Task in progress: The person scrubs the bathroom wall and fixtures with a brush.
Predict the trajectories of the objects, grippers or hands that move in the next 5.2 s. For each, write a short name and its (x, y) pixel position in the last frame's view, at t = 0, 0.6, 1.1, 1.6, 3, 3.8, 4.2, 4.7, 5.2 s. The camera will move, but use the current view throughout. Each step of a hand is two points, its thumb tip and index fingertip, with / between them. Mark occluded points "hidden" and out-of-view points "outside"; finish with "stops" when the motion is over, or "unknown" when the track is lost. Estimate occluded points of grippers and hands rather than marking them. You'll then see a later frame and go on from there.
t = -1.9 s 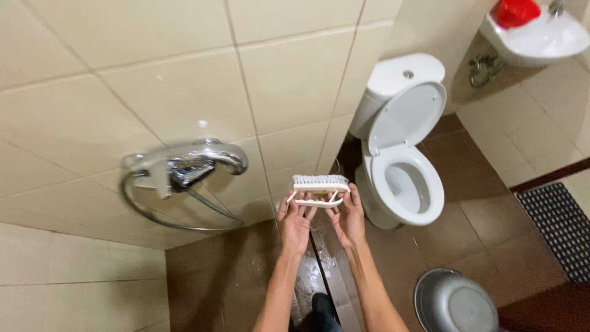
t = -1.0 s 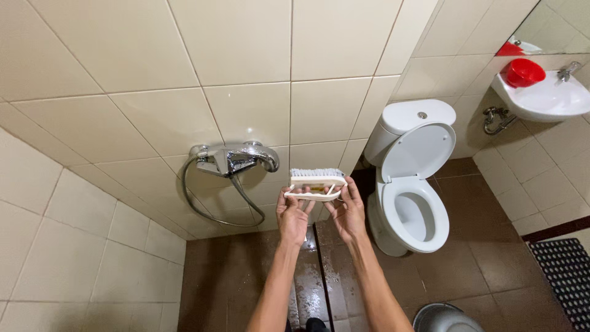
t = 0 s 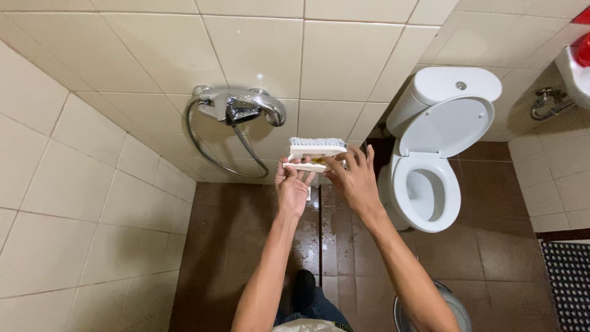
white scrub brush: (316, 152) (268, 177) (244, 190) (249, 192) (221, 203) (188, 220) (186, 218) (189, 221) (190, 222)
left hand: (291, 166)/(289, 161) (239, 191)/(242, 179) (236, 213)/(233, 194) (234, 210)/(242, 199) (208, 223)/(210, 212) (176, 237)/(178, 230) (173, 237)/(174, 226) (180, 237)/(180, 230) (176, 240)/(180, 229)
right hand: (328, 175)/(326, 157) (282, 196)/(277, 186) (255, 212)/(253, 201) (258, 213)/(255, 203) (229, 221)/(229, 212) (192, 239)/(192, 231) stops

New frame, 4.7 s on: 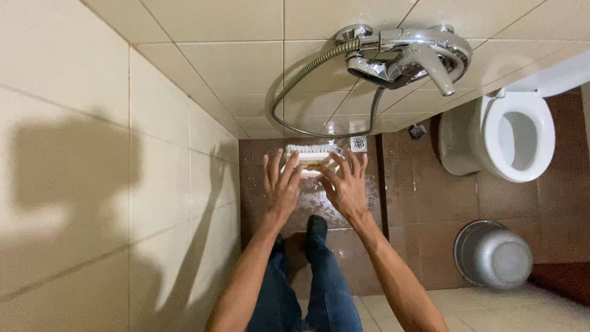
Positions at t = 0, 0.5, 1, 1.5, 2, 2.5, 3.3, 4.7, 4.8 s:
white scrub brush: (312, 159) (307, 160) (304, 135) (304, 109) (300, 109) (299, 114) (303, 112) (327, 116) (325, 116)
left hand: (299, 177)/(301, 169) (289, 180)/(295, 168) (290, 150)/(293, 141) (287, 124)/(293, 117) (288, 119)/(290, 114) (284, 129)/(289, 123) (287, 124)/(291, 121) (314, 128)/(315, 123) (313, 124)/(317, 119)
right hand: (320, 180)/(320, 169) (314, 178)/(314, 168) (309, 153)/(309, 141) (307, 124)/(309, 119) (305, 122)/(305, 117) (313, 127)/(305, 124) (312, 128)/(307, 123) (334, 126)/(332, 126) (331, 129)/(330, 127)

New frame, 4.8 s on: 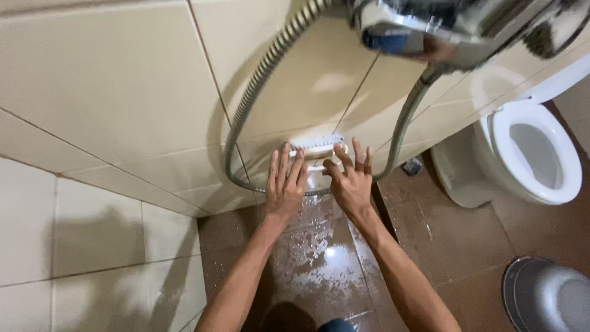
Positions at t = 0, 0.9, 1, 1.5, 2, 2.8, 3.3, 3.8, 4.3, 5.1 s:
white scrub brush: (316, 152) (301, 162) (303, 161) (325, 141) (324, 159) (301, 161) (300, 162) (301, 176) (307, 177) (308, 171)
left hand: (301, 167)/(305, 159) (278, 181)/(287, 168) (281, 178)/(290, 170) (303, 165)/(306, 155) (303, 180)/(310, 169) (285, 171)/(286, 164) (281, 185)/(283, 176) (287, 194)/(282, 181) (282, 195)/(288, 189) (283, 191)/(290, 180)
right hand: (327, 170)/(325, 167) (317, 178)/(308, 174) (319, 176)/(310, 174) (342, 161)/(333, 156) (341, 177)/(331, 172) (314, 174)/(313, 171) (313, 182)/(313, 178) (318, 192)/(311, 187) (323, 194)/(318, 191) (322, 190)/(318, 183)

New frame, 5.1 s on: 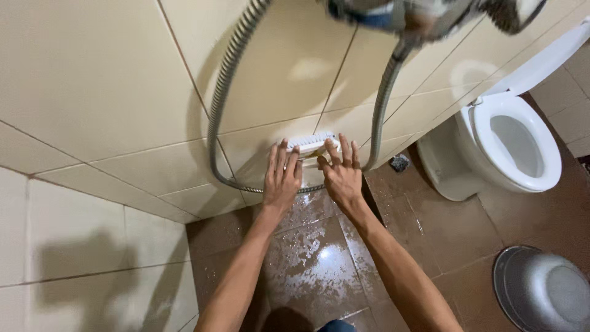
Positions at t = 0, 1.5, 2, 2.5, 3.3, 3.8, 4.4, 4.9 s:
white scrub brush: (312, 149) (217, 168) (195, 163) (213, 164) (225, 164) (235, 143) outside outside
left hand: (290, 168)/(296, 158) (201, 197)/(197, 184) (182, 192)/(178, 172) (195, 192)/(198, 178) (214, 189)/(210, 177) (216, 177)/(210, 164) (196, 10)/outside (211, 17)/outside
right hand: (325, 166)/(321, 160) (245, 190)/(233, 186) (225, 183)/(214, 179) (243, 177)/(230, 180) (253, 181)/(240, 178) (274, 170)/(254, 161) (293, 13)/outside (292, 12)/outside

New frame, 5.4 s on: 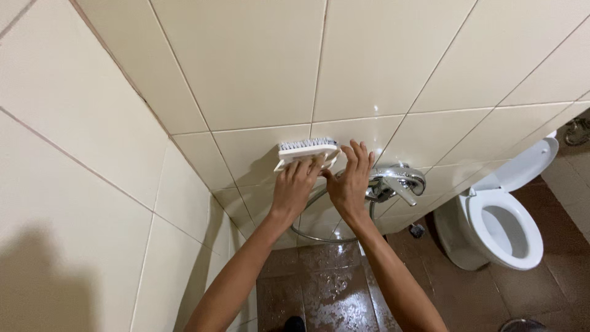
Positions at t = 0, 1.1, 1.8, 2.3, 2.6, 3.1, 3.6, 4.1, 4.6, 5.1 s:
white scrub brush: (307, 153) (316, 210) (283, 236) (268, 242) (282, 242) (305, 237) (306, 215) (238, 213) (189, 209) (204, 180)
left hand: (307, 176)/(318, 157) (323, 217)/(304, 198) (291, 243)/(272, 225) (267, 245)/(261, 229) (253, 246)/(259, 233) (251, 250)/(268, 232) (292, 238)/(267, 218) (246, 254)/(218, 235) (204, 262)/(177, 246) (222, 239)/(196, 220)
right hand: (322, 170)/(344, 146) (397, 184)/(358, 182) (312, 210)/(281, 219) (282, 216)/(256, 226) (299, 213)/(272, 221) (312, 221)/(293, 216) (308, 203)/(293, 202) (244, 205)/(233, 207) (203, 202)/(197, 204) (217, 172)/(212, 174)

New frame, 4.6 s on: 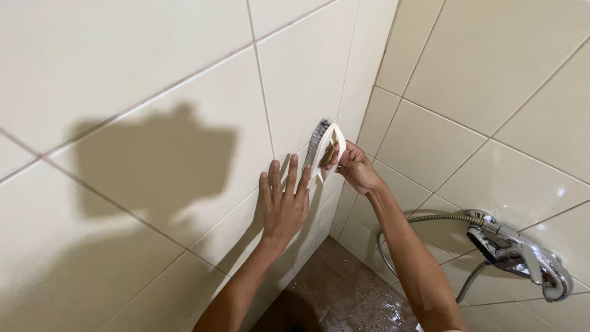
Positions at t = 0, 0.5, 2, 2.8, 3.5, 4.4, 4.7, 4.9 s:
white scrub brush: (326, 150) (346, 140) (318, 145) (347, 139) (369, 132) (326, 134) (315, 136) (315, 137)
left hand: (307, 193)/(307, 165) (328, 189)/(328, 160) (299, 186)/(296, 160) (330, 182)/(329, 155) (348, 180)/(350, 154) (326, 176)/(317, 154) (311, 170)/(309, 156) (314, 169)/(306, 160)
right hand: (339, 152)/(333, 151) (359, 141)/(355, 140) (330, 149)/(324, 142) (358, 144)/(355, 137) (380, 132)/(379, 128) (336, 142)/(336, 132) (332, 139)/(329, 131) (331, 139)/(326, 131)

